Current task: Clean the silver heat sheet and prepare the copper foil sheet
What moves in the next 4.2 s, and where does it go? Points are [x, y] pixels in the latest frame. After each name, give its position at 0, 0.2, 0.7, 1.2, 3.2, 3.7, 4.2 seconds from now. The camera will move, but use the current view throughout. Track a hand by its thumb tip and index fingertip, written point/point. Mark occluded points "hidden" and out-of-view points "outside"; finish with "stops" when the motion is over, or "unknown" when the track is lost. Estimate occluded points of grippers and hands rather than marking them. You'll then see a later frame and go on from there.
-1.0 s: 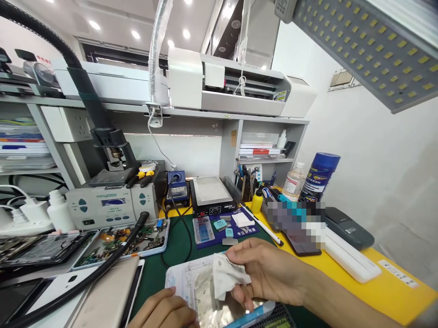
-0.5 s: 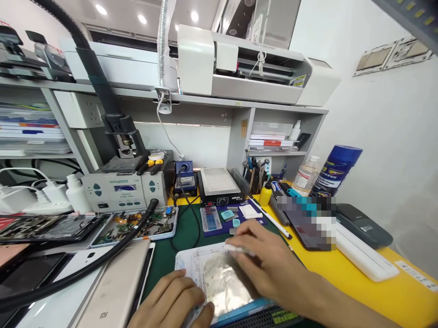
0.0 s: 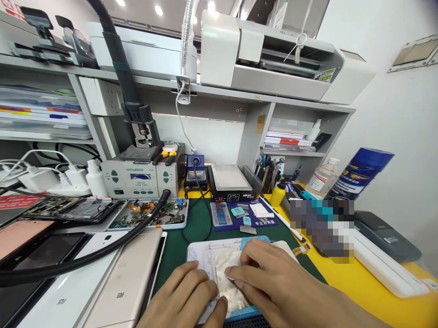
white cleaning wipe: [229, 276] [230, 277] [228, 278] [225, 277] [250, 276] stops
small yellow bottle with black cap: [278, 194] [278, 194] [278, 194] [278, 194] [278, 194] [281, 196] [292, 245]
right hand: [245, 284]/[233, 288] [244, 290]/[237, 297] [237, 288]/[229, 298] [235, 289]/[239, 307] [340, 211]/[334, 219] [283, 191]/[286, 187] [294, 257]/[289, 241]

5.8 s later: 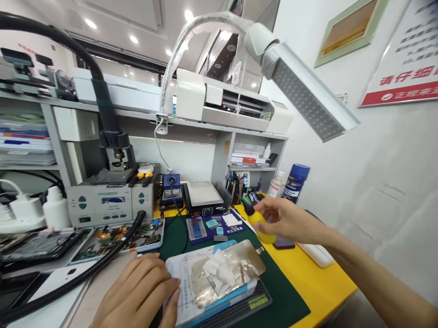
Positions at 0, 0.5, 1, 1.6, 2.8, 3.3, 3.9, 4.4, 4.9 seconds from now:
white cleaning wipe: [219, 271] [219, 271] [219, 271] [214, 277] [205, 276] [209, 272] [207, 277] [200, 281] [198, 269]
small yellow bottle with black cap: [264, 217] [250, 202] [243, 203] stops
right hand: [256, 225]/[256, 218] [250, 197]/[251, 196] [245, 199]/[248, 194] [220, 292]/[209, 276] [216, 278]/[204, 278] [213, 273]/[209, 276] [210, 282]/[208, 283] [207, 285]/[204, 288] [207, 290]/[202, 285]

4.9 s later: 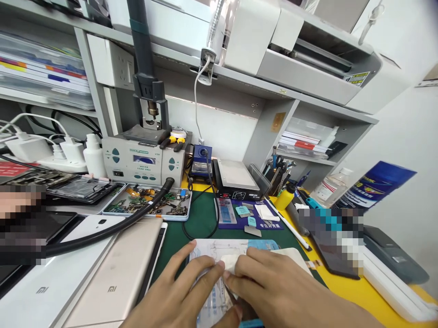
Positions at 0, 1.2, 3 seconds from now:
white cleaning wipe: [229, 269] [229, 282] [232, 312]
left hand: [231, 306]/[231, 277] [221, 308]/[232, 281] [208, 303]/[229, 268]
right hand: [239, 301]/[233, 293] [253, 296]/[227, 292] outside

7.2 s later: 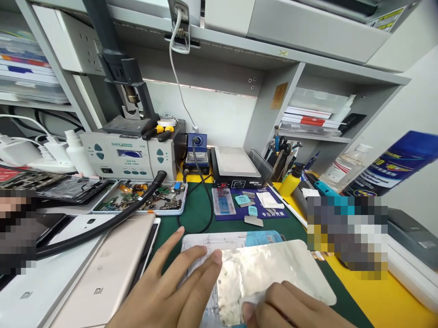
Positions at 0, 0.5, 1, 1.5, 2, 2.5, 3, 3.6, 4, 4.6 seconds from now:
white cleaning wipe: hidden hidden [249, 321] [240, 287] [237, 274] [246, 289] [231, 269] [232, 297] [253, 272] [248, 251]
left hand: [184, 282]/[220, 263] [207, 298]/[222, 264] outside/[228, 284] [216, 311]/[228, 301] [217, 310]/[232, 303] [207, 304]/[224, 292] [210, 302]/[226, 291] [217, 306]/[233, 298] outside/[221, 289] [243, 242]/[213, 252]

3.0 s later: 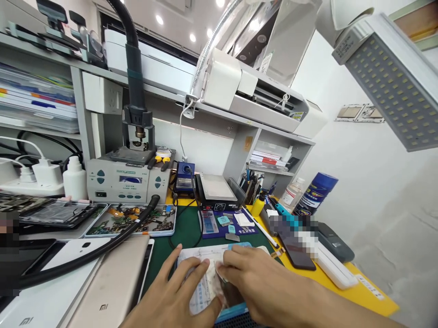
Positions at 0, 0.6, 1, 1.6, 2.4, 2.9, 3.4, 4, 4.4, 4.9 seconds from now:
white cleaning wipe: [221, 271] [223, 289] [238, 259] [236, 245] [232, 238] [239, 240] [243, 238] [242, 238] [245, 238] [241, 239]
left hand: [206, 299]/[218, 287] [210, 304]/[222, 293] [204, 320]/[216, 281] [233, 236]/[215, 247] [228, 228]/[234, 230] [234, 229]/[240, 233] [239, 232]/[232, 248] [236, 227]/[228, 254] [240, 229]/[233, 248] [239, 229]/[230, 249]
right hand: [247, 301]/[226, 291] [238, 309]/[223, 307] [240, 252]/[228, 256] [236, 238]/[231, 240] [250, 230]/[239, 228] [249, 223]/[243, 235] [252, 225]/[246, 226] [255, 226]/[250, 222] [255, 226]/[250, 221] [251, 215]/[250, 228]

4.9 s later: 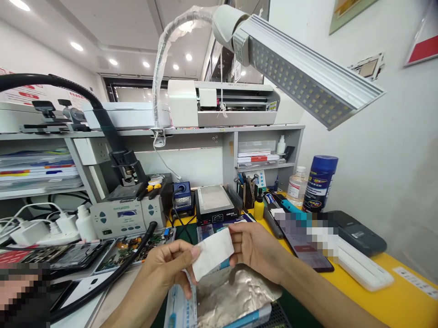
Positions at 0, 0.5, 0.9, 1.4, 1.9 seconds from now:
white cleaning wipe: [213, 253] [211, 253] [213, 259] [209, 277] [209, 275]
left hand: [203, 244]/[202, 265] [203, 246]/[198, 262] [207, 247]/[201, 256] [210, 258]/[216, 260] [206, 255]/[206, 242]
right hand: [228, 224]/[226, 239] [222, 232]/[224, 238] [221, 247]/[223, 249] [209, 269]/[206, 271] [209, 266]/[205, 268]

